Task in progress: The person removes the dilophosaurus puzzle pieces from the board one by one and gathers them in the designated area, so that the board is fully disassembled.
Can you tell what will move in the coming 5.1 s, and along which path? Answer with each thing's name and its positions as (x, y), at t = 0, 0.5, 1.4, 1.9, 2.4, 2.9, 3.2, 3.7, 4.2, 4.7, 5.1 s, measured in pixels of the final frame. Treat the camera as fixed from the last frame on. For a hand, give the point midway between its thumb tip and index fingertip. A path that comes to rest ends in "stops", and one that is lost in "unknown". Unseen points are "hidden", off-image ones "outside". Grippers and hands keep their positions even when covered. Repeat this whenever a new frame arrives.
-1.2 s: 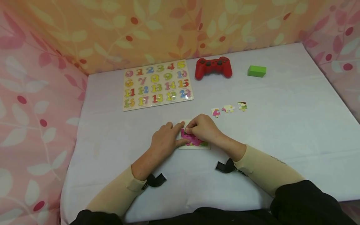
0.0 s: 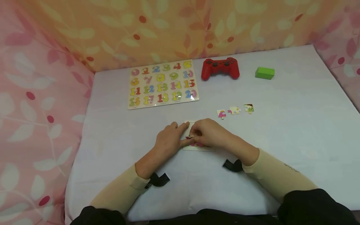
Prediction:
pink and green jigsaw piece: (190, 137) (191, 131) (226, 114) (226, 122) (225, 125) stops
right hand: (190, 138) (191, 134) (230, 115) (227, 122) (226, 125) (216, 117) (200, 129) (198, 135) stops

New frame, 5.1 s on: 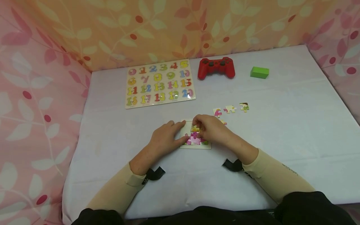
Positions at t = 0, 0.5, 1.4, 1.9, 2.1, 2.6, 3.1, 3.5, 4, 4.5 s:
yellow and pink jigsaw piece: (195, 131) (195, 132) (195, 136) (194, 135) (193, 131) (196, 131) (197, 129) (202, 121) (219, 113) (236, 116)
right hand: (194, 132) (193, 134) (195, 140) (192, 138) (190, 135) (194, 132) (194, 130) (198, 118) (218, 112) (234, 116)

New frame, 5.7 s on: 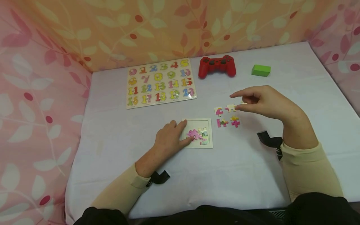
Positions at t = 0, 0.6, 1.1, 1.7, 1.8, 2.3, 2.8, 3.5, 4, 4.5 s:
yellow and green jigsaw piece: (203, 132) (203, 132) (202, 132) (203, 133) (203, 134) (202, 134) (212, 122) (247, 109) (248, 118) (250, 123)
right hand: (234, 104) (207, 123) (204, 133) (203, 136) (203, 137) (208, 135) (214, 124) (251, 109) (250, 118) (250, 115)

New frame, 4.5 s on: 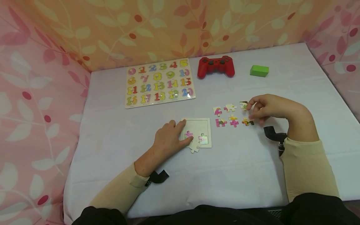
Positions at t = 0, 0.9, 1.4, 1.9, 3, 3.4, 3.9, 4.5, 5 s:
pink and lime corner jigsaw piece: (188, 134) (188, 134) (190, 136) (189, 136) (197, 130) (219, 133) (224, 137) stops
right hand: (248, 115) (200, 126) (187, 137) (188, 138) (198, 131) (220, 134) (225, 139) (223, 138) (217, 133)

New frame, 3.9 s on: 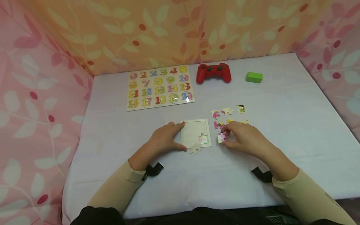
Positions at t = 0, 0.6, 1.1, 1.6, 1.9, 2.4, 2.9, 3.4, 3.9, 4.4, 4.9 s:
mostly pink jigsaw piece: (195, 148) (195, 148) (195, 148) (195, 148) (194, 148) (197, 140) (210, 128) (222, 126) (229, 131) (233, 135) (234, 136)
right hand: (223, 140) (221, 139) (215, 134) (198, 148) (198, 148) (202, 142) (213, 135) (224, 130) (232, 133) (234, 137) (235, 137)

